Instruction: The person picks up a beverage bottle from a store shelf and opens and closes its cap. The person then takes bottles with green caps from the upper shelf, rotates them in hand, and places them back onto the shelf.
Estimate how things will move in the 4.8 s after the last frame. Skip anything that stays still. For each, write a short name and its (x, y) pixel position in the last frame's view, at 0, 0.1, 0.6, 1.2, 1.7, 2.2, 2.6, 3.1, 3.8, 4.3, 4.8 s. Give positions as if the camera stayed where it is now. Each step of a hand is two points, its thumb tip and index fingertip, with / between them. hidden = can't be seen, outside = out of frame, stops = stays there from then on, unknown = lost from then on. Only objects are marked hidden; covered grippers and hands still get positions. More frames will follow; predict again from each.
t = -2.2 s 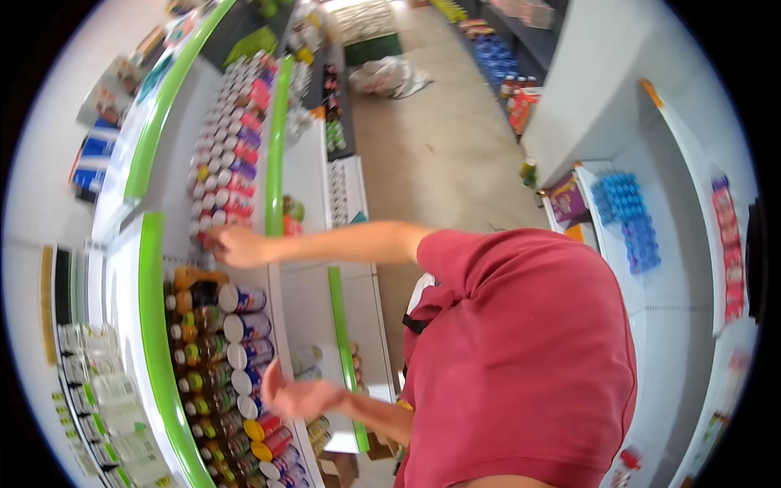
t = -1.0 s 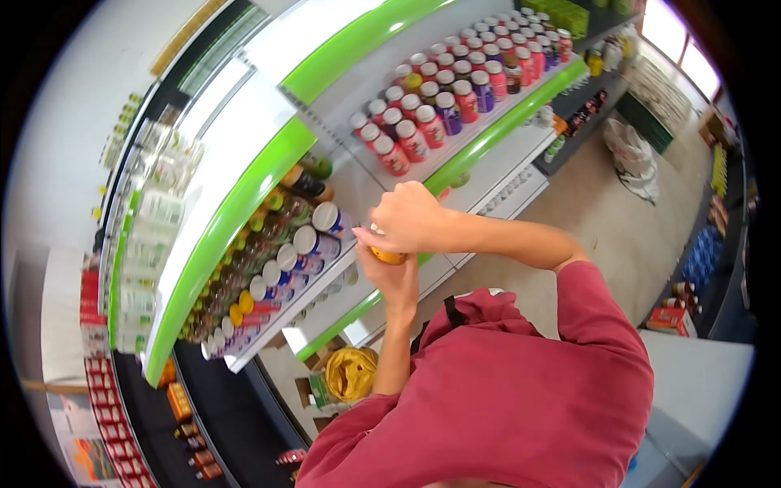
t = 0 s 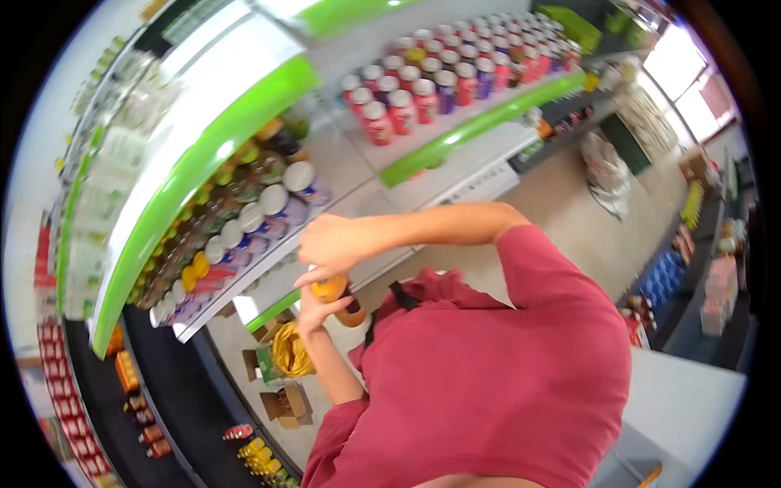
orange drink bottle with navy label: (338, 296) (327, 296) (300, 347) (298, 326) (316, 267) (212, 344) (148, 478) (144, 436) (288, 316) (310, 263) (326, 241)
white bottle cap: (314, 268) (299, 267) (264, 335) (265, 299) (304, 237) (288, 191) (292, 198) (306, 305) (283, 245) (279, 233) (307, 210)
left hand: (351, 301)/(337, 270) (342, 296)/(322, 271) (312, 337)/(284, 314) (305, 318)/(275, 302) (336, 280)/(332, 235) (259, 305)/(136, 404) unknown
right hand: (305, 284)/(325, 258) (290, 278)/(317, 257) (273, 338)/(267, 332) (272, 313)/(263, 307) (297, 261)/(298, 239) (289, 210)/(278, 178) (299, 217)/(279, 189) (299, 302)/(266, 284) (280, 296)/(278, 276) (268, 234)/(268, 237) (304, 223)/(331, 200)

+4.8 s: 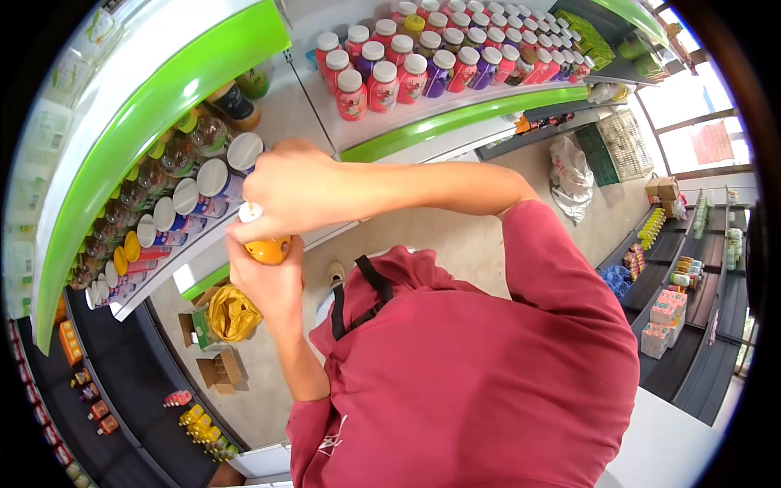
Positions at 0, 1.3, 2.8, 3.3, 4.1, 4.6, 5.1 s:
orange drink bottle with navy label: (271, 249) (266, 83) hidden hidden hidden hidden hidden
left hand: (297, 229)/(256, 217) (292, 63)/(270, 64) unknown
right hand: (245, 232)/(280, 200) (250, 63)/(275, 54) unknown

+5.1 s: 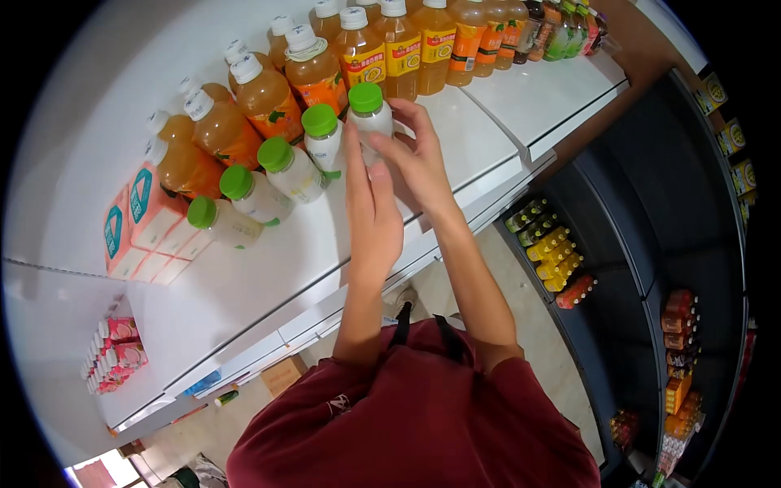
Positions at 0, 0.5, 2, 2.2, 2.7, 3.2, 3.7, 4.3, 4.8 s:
white bottle with green cap: (371, 121) (403, 114) outside outside outside outside outside (463, 463) (472, 236)
left hand: (382, 163)/(356, 126) (397, 144)/(395, 116) outside outside outside outside outside outside/(467, 461) (473, 262)/(468, 224)
right hand: (373, 140)/(390, 105) (394, 129)/(416, 101) outside outside outside outside outside (451, 478)/(467, 461) (480, 266)/(475, 224)

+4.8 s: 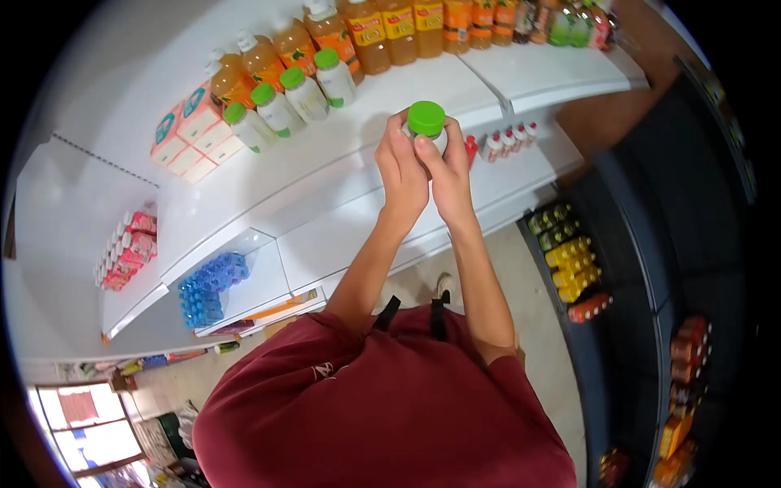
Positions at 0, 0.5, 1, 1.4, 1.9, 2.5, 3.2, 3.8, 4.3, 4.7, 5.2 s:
white bottle with green cap: (425, 132) (383, 74) (377, 74) (378, 71) (368, 65) stops
left hand: (404, 125)/(415, 115) (387, 88)/(367, 64) (379, 95)/(359, 79) (374, 95)/(361, 92) (382, 99)/(374, 83) (407, 146)/(411, 120) (408, 322)/(412, 317) unknown
right hand: (416, 136)/(422, 116) (378, 65)/(382, 59) (366, 81)/(376, 63) (370, 82)/(386, 58) (378, 81)/(384, 58) (423, 89)/(437, 75) (395, 417)/(395, 417) unknown

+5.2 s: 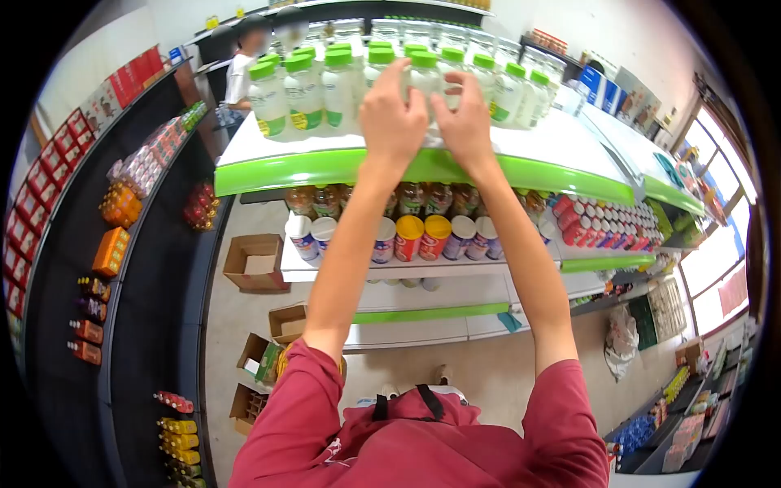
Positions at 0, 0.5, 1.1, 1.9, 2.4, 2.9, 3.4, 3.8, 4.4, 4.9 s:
white bottle with green cap: (425, 83) (427, 87) (462, 133) (469, 250) (364, 410) outside hidden hidden hidden hidden
left hand: (410, 91)/(407, 66) (404, 100)/(414, 82) (422, 136)/(437, 95) (466, 249)/(443, 223) (349, 433)/(326, 388) outside unknown
right hand: (436, 95)/(451, 78) (414, 106)/(446, 81) (437, 174)/(465, 110) (480, 265)/(452, 232) (383, 420)/(333, 392) outside unknown

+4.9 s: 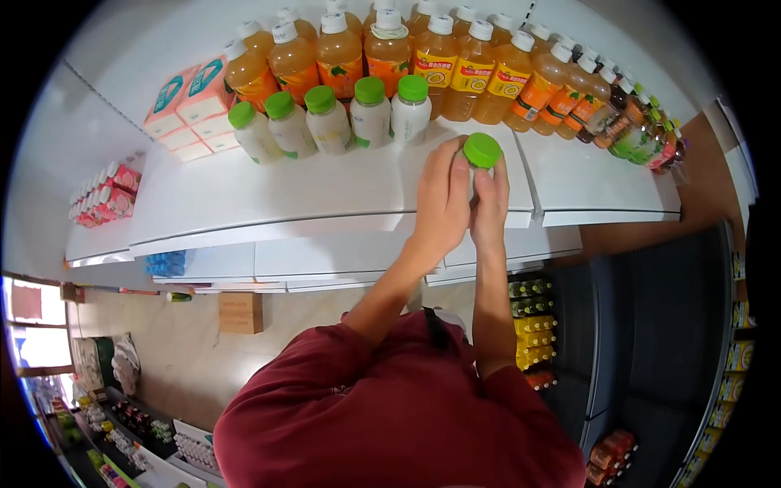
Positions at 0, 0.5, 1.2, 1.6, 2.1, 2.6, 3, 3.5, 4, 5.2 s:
white bottle with green cap: (478, 163) (458, 139) (451, 124) (451, 119) (449, 106) (449, 106) hidden hidden hidden hidden
left hand: (458, 160)/(465, 144) (447, 143)/(448, 119) (462, 154)/(440, 117) (459, 155)/(441, 131) (469, 166)/(462, 135) (531, 252)/(550, 241) (541, 392)/(558, 395) unknown
right hand: (476, 168)/(472, 145) (459, 143)/(468, 121) (468, 148)/(480, 122) (478, 152)/(483, 124) (484, 142)/(470, 121) (574, 219)/(536, 191) (531, 375)/(529, 367) (295, 473)/(298, 468) (261, 477)/(266, 476) unknown

